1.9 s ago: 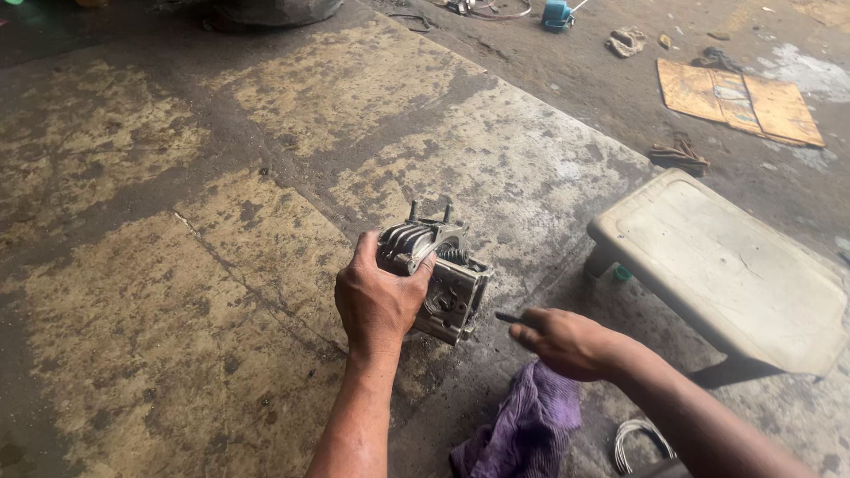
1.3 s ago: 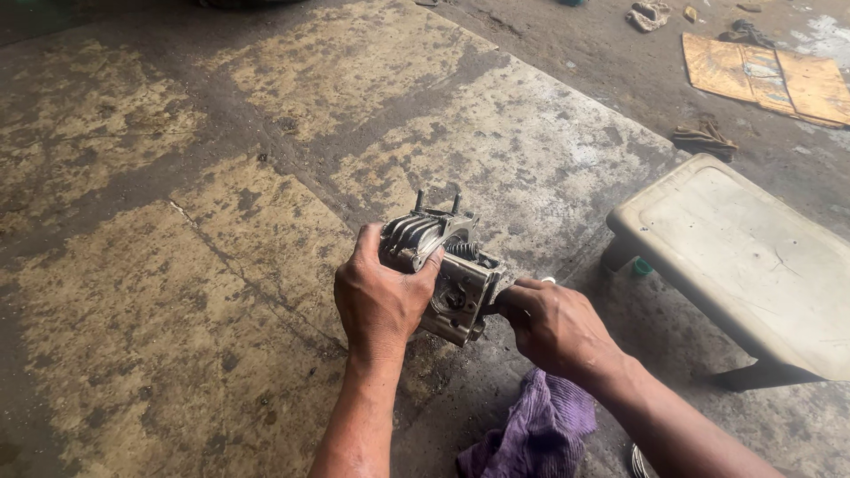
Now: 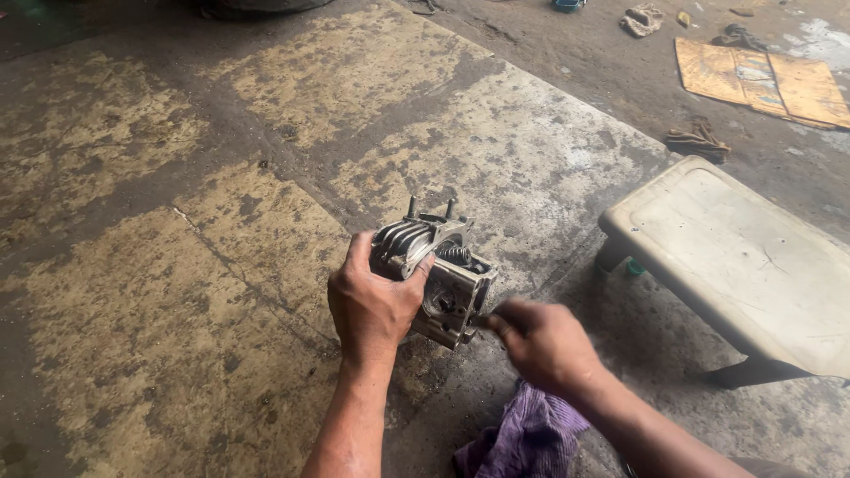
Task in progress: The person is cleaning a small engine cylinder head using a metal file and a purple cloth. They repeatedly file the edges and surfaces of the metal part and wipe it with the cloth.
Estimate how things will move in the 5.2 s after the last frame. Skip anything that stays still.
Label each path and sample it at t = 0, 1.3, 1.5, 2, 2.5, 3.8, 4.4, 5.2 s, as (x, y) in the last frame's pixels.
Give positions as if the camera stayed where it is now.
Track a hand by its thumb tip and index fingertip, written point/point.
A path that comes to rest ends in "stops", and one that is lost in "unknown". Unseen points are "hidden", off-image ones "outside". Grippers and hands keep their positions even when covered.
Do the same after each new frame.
small metal file: (483, 323) (490, 321) (481, 325) (492, 314) (495, 310) (510, 314) (486, 313) (484, 314)
right hand: (496, 325)/(495, 332) (490, 321)/(488, 319) (485, 330)/(489, 328) (493, 313)/(503, 320) (512, 307)/(510, 327) (519, 312)/(504, 318) (498, 315)/(486, 315) (493, 309)/(499, 337)

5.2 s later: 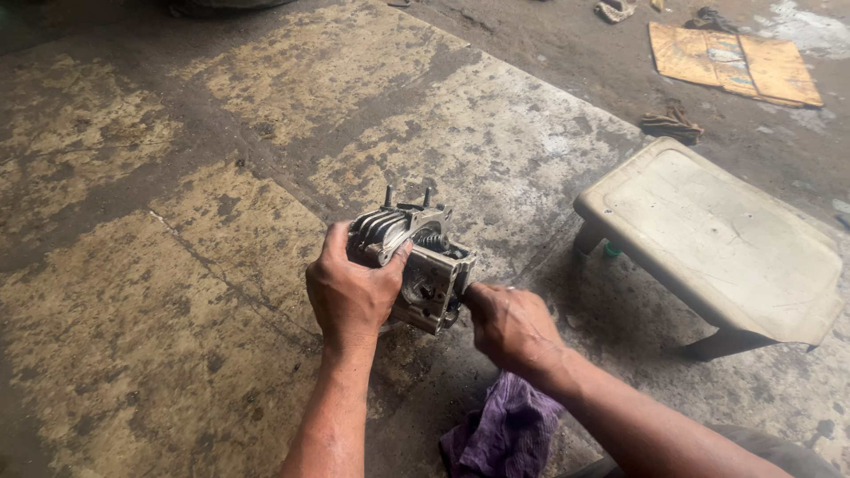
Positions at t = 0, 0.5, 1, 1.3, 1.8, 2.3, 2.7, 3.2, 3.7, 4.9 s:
small metal file: (466, 299) (466, 300) (467, 301) (466, 301) (465, 301) (467, 294) (448, 340) (470, 289) (467, 290) hidden
purple cloth: (505, 428) (505, 428) (505, 428) (505, 428) (505, 428) (505, 428) (505, 428) (505, 428) (505, 428) (511, 393)
right hand: (475, 293)/(481, 320) (482, 356)/(481, 372) (477, 301)/(472, 303) (472, 305)/(465, 314) (496, 295)/(460, 296) (492, 297)/(461, 291) (451, 341)/(455, 357) (486, 290)/(480, 293) (488, 289)/(479, 298) (494, 374)/(497, 362)

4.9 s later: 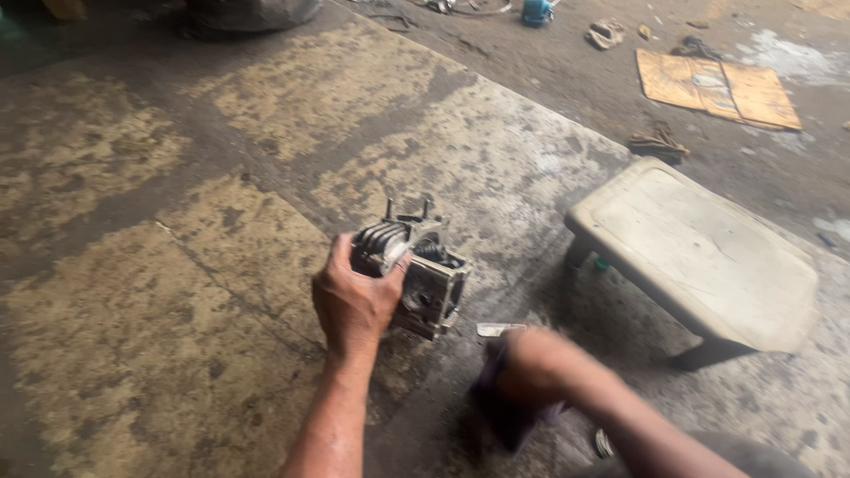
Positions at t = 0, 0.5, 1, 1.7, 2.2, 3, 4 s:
small metal file: hidden hidden hidden hidden hidden (490, 313) (496, 359)
purple cloth: (507, 396) (503, 335) (420, 440) (404, 444) stops
right hand: (492, 379)/(495, 368) (527, 329)/(530, 318) (455, 462)/(438, 417) outside/(463, 462) (465, 447)/(459, 430) (494, 328)/(474, 305) (497, 357)/(505, 378)

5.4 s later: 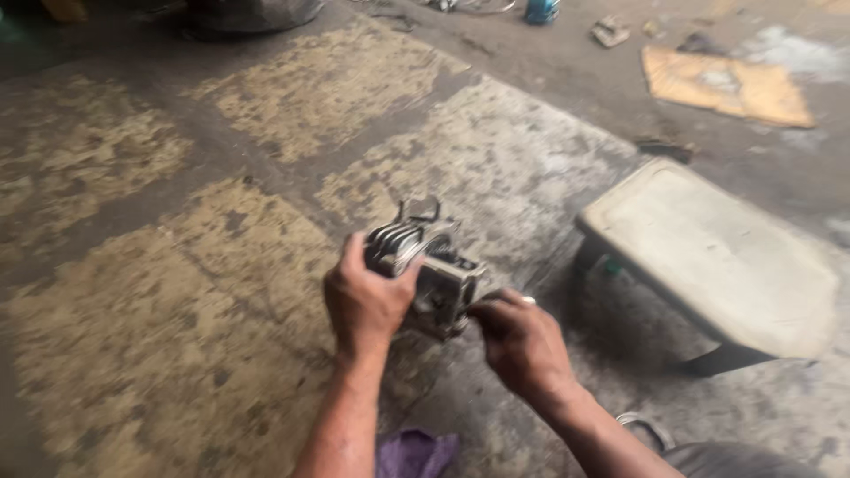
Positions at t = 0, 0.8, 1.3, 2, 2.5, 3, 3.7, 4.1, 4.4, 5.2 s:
small metal file: (470, 309) (462, 323) (467, 319) (469, 314) (473, 314) (473, 314) (471, 317) (476, 312) (475, 314) (463, 383)
right hand: (482, 321)/(474, 312) (474, 330)/(461, 328) (481, 330)/(464, 321) (477, 317)/(465, 313) (477, 319)/(472, 314) (476, 315)/(469, 315) (471, 322)/(466, 311) (469, 322)/(469, 314) (473, 317)/(473, 310) (502, 394)/(501, 355)

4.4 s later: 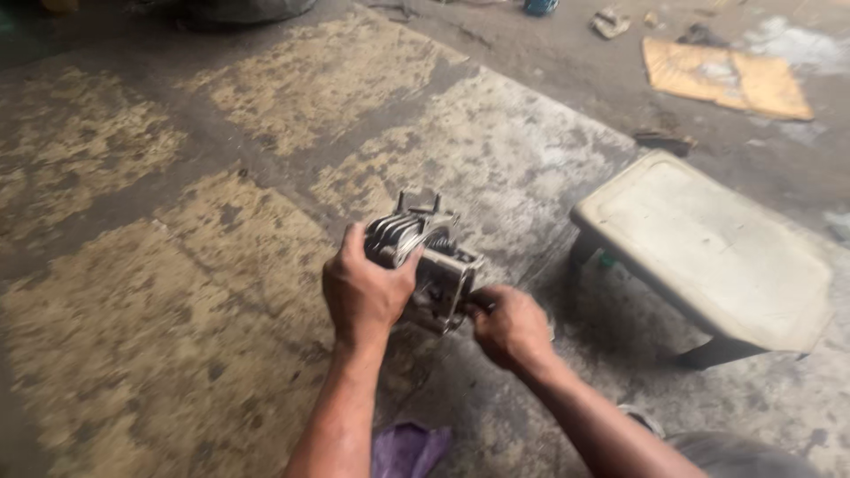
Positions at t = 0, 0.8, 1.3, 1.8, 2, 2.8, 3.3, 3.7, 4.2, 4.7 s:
small metal file: (471, 304) (458, 373) (479, 386) (479, 386) (489, 372) (522, 328) (472, 302) (467, 302) (460, 308) (471, 306)
purple cloth: (409, 450) (409, 450) (490, 311) (511, 290) (479, 310) (485, 422) stops
right hand: (470, 307)/(469, 301) (498, 384)/(496, 346) (476, 349)/(482, 311) (498, 300)/(500, 299) (487, 340)/(465, 311) (530, 337)/(528, 326) (487, 304)/(474, 304) (479, 301)/(467, 300) (472, 311)/(455, 311) (479, 305)/(488, 313)

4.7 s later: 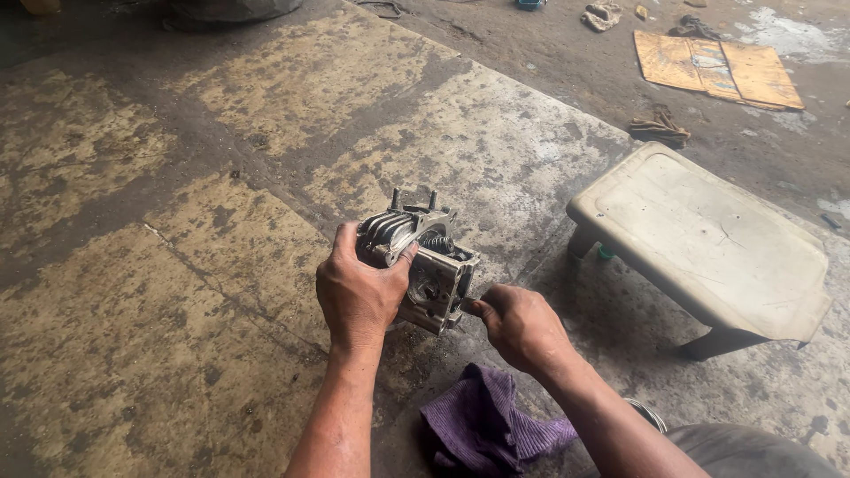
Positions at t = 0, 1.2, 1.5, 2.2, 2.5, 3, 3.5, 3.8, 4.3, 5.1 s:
small metal file: (470, 305) (473, 285) (468, 290) (471, 295) (465, 295) (472, 298) (464, 295) (478, 306) (467, 302) (468, 301)
left hand: (413, 243)/(375, 234) (414, 245)/(374, 236) (414, 245)/(375, 236) (416, 244)/(378, 241) (414, 246)/(377, 238) (411, 248)/(380, 239) (414, 245)/(380, 238) (424, 252)/(394, 241) (416, 245)/(380, 234) (409, 245)/(374, 237)
right hand: (478, 305)/(488, 312) (491, 287)/(471, 289) (483, 292)/(466, 290) (484, 292)/(468, 293) (495, 297)/(449, 292) (495, 297)/(477, 296) (489, 291)/(450, 291) (472, 313)/(461, 322) (486, 303)/(460, 296) (486, 300)/(479, 297)

